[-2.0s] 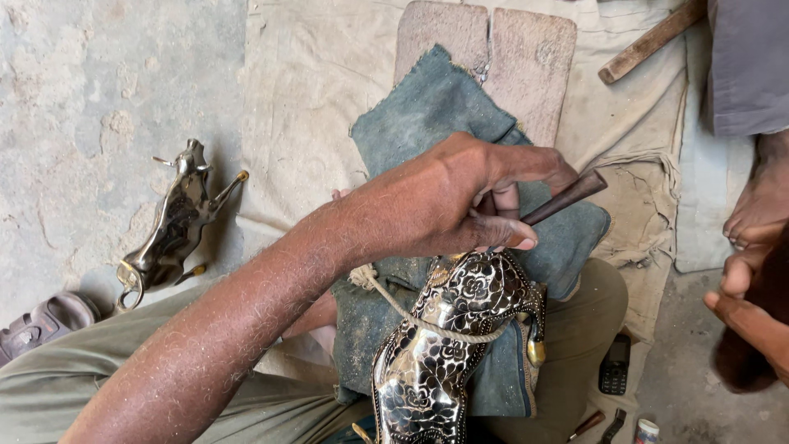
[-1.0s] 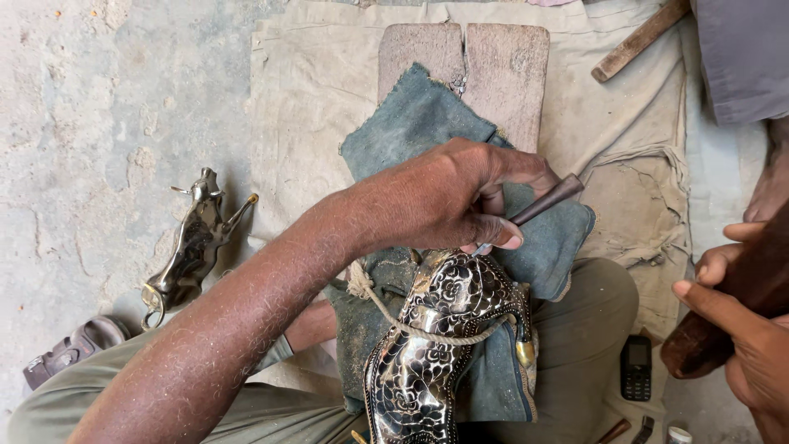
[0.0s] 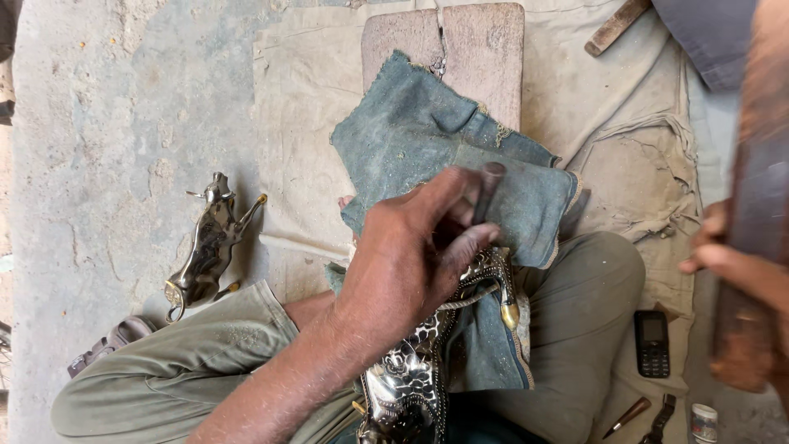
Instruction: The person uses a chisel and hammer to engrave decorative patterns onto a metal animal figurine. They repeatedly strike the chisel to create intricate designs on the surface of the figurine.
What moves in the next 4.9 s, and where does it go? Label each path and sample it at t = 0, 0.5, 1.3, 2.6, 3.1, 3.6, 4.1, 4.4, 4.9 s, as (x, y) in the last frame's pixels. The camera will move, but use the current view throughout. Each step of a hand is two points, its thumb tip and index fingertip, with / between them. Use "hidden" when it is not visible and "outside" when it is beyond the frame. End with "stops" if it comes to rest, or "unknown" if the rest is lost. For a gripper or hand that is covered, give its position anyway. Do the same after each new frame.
dark metal chisel: (485, 200) (473, 203) (471, 195) (486, 201) (490, 208) (496, 210) (500, 210) stops
wooden mallet stick: (758, 197) (620, 142) (606, 159) (658, 129) (694, 146) (706, 122) (732, 126) (727, 94) (733, 220)
left hand: (493, 235)/(473, 204) (482, 231)/(466, 189) (481, 229)/(471, 176) (489, 240)/(489, 184) (495, 241)/(497, 185) (496, 243)/(501, 190) (500, 243)/(506, 191) (500, 247)/(505, 193) (502, 242)/(510, 190)
right hand: (697, 253)/(707, 232) (676, 239)/(685, 195) (673, 212)/(647, 153) (649, 226)/(643, 161) (641, 240)/(635, 232) (670, 285)/(667, 277) (679, 290)/(680, 283) (681, 293)/(683, 286) (683, 297)/(688, 292)

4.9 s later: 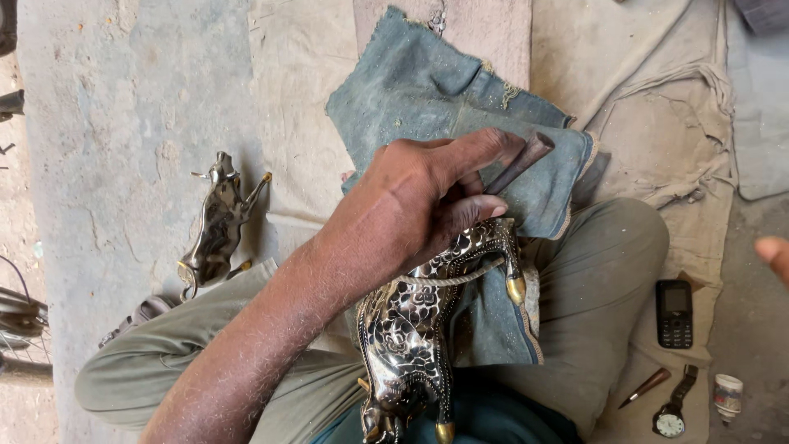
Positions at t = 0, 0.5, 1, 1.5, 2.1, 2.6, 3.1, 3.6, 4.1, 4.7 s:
dark metal chisel: (508, 174) (486, 178) (499, 180) (502, 182) (515, 187) (521, 193) (529, 198) (531, 198) (536, 205) (465, 201)
wooden mallet stick: (773, 177) (770, 340) (744, 88) (738, 103) (620, 155) (635, 145) (724, 138) (788, 121) (769, 131) outside
left hand: (506, 206)/(515, 148) (498, 214)/(474, 184) (501, 215)/(505, 155) (507, 221)/(510, 157) (516, 224)/(518, 173) (518, 226)/(525, 178) (522, 228)/(542, 176) (521, 231)/(548, 179) (522, 230)/(545, 185) (484, 228)/(459, 192)
right hand: (711, 263)/(717, 258) (695, 269)/(702, 257) (701, 212)/(725, 160) (688, 236)/(696, 185) (678, 229)/(702, 175) (674, 231)/(688, 214) (688, 236)/(694, 243) (664, 254)/(694, 229) (669, 267)/(691, 238) (716, 226)/(739, 222)

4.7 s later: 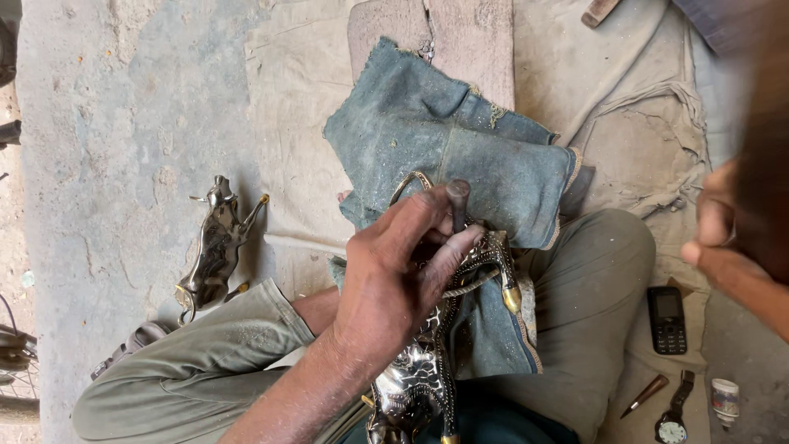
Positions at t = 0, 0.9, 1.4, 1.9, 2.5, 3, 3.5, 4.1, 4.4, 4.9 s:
dark metal chisel: (459, 216) (477, 215) (484, 213) (489, 214) (485, 225) (497, 221) (441, 178) (449, 178) (446, 174) (451, 171)
wooden mallet stick: (764, 136) (593, 176) (610, 161) (702, 122) (612, 197) (597, 189) outside (652, 39) (647, 43) (536, 77)
left hand: (478, 241)/(453, 208) (483, 247)/(479, 193) (487, 248)/(487, 194) (490, 250)/(494, 192) (492, 251)/(498, 198) (496, 246)/(502, 200) (469, 208)/(431, 199) (467, 206)/(441, 196) (466, 211)/(435, 199) (473, 207)/(454, 174)
right hand: (697, 233)/(718, 228) (688, 233)/(711, 217) (671, 227)/(695, 203) (678, 237)/(698, 208) (682, 250)/(699, 215) (692, 253)/(707, 213) (747, 203)/(765, 161) (650, 122)/(639, 96) (669, 143)/(612, 100) (652, 114)/(621, 74)

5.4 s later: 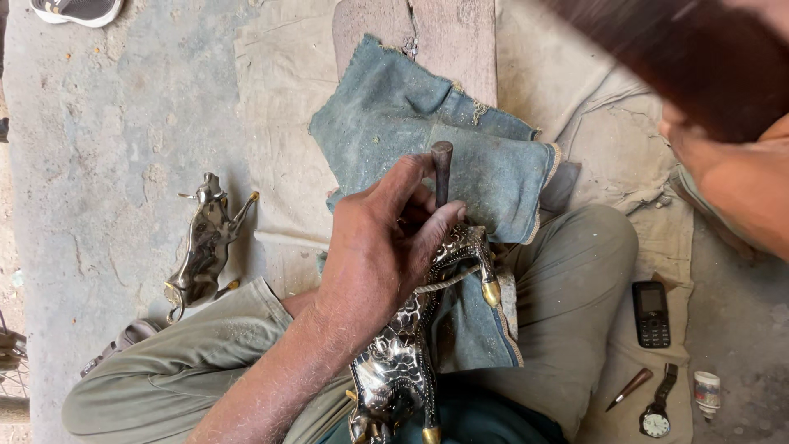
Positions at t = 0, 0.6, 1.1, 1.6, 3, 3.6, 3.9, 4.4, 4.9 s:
dark metal chisel: (441, 185) (457, 186) (448, 202) (465, 200) (551, 205) (499, 211) (504, 213) (453, 193) (453, 200)
wooden mallet stick: (672, 49) (551, 120) (653, 72) (583, 140) (695, 288) (746, 299) (764, 317) (726, 155) outside
left hand: (458, 215)/(439, 175) (469, 220)/(451, 180) (471, 227)/(437, 211) (476, 230)/(463, 190) (520, 185)/(529, 202) (492, 243)/(504, 190) (493, 248)/(507, 200) (458, 226)/(441, 188) (463, 227)/(456, 190)
right hand: (667, 128)/(671, 101) (668, 150)/(638, 113) (691, 161)/(681, 135) (700, 179)/(700, 157) (609, 315)/(623, 299) (668, 297)/(699, 281) (695, 281)/(729, 257) (706, 261)/(734, 223) (745, 222)/(764, 140)

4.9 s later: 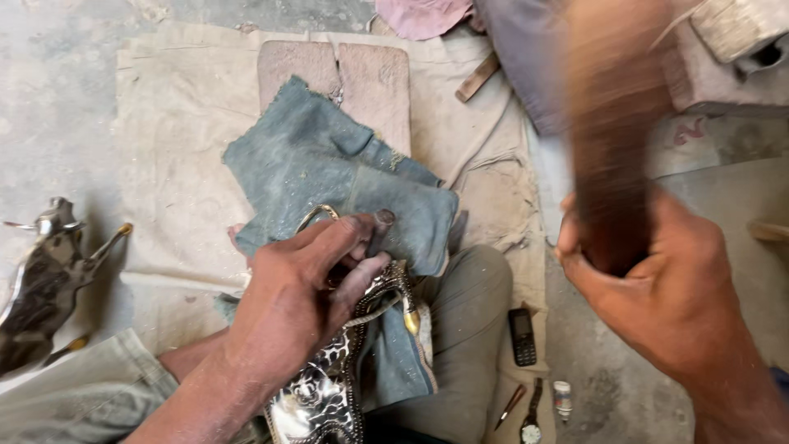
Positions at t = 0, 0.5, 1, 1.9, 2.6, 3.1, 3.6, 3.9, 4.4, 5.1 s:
dark metal chisel: (375, 241) (361, 238) (384, 239) (381, 241) (388, 283) (390, 266) (380, 275) (387, 288) (387, 279) (354, 261)
wooden mallet stick: (613, 130) (529, 186) (545, 174) (505, 214) (497, 304) (503, 282) (589, 327) (578, 305) (584, 316) (569, 206)
left hand: (382, 265)/(378, 231) (372, 264)/(353, 241) (383, 273)/(381, 226) (383, 277)/(386, 229) (375, 307)/(393, 262) (383, 296)/(392, 248) (376, 303)/(383, 259) (373, 311)/(390, 269) (374, 306)/(387, 262) (349, 294)/(346, 243)
right hand: (573, 261)/(578, 207) (566, 262)/(583, 255) (539, 285)/(545, 235) (523, 280)/(531, 246) (520, 353)/(535, 333) (528, 336)/(544, 327) (528, 347)/(541, 323) (513, 373)/(528, 337) (519, 352)/(536, 340) (536, 328)/(542, 298)

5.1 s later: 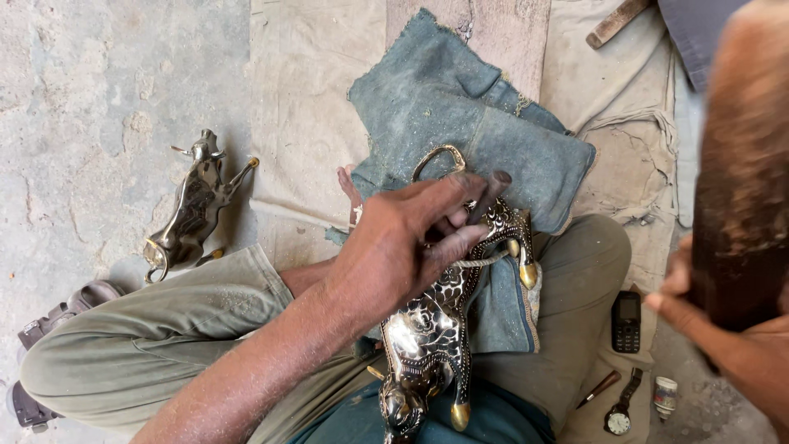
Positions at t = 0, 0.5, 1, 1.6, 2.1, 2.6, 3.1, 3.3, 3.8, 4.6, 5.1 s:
dark metal chisel: (485, 203) (487, 205) (492, 207) (500, 210) (502, 213) (504, 215) (507, 216) (508, 219) (512, 217) (468, 177) (457, 195)
wooden mallet stick: (746, 173) (638, 163) (594, 186) (711, 176) (715, 204) (669, 246) (680, 238) (673, 251) (727, 339) (681, 347) (755, 138)
left hand: (475, 237)/(479, 184) (480, 239)/(484, 186) (487, 240)/(496, 188) (492, 242)/(503, 195) (491, 245)/(505, 189) (495, 254)/(512, 200) (494, 251)/(511, 200) (495, 252)/(515, 202) (501, 245)/(524, 200) (470, 214)/(473, 160) (474, 221)/(441, 203)
right hand: (665, 312)/(679, 280) (685, 267)/(697, 253) (653, 239)/(657, 203) (643, 256)/(659, 222) (687, 294)/(699, 282) (708, 307)/(717, 306) (716, 307)/(717, 303) (721, 311)/(719, 302) (730, 326)/(723, 303) (572, 304)/(628, 273) (730, 284)/(745, 278)

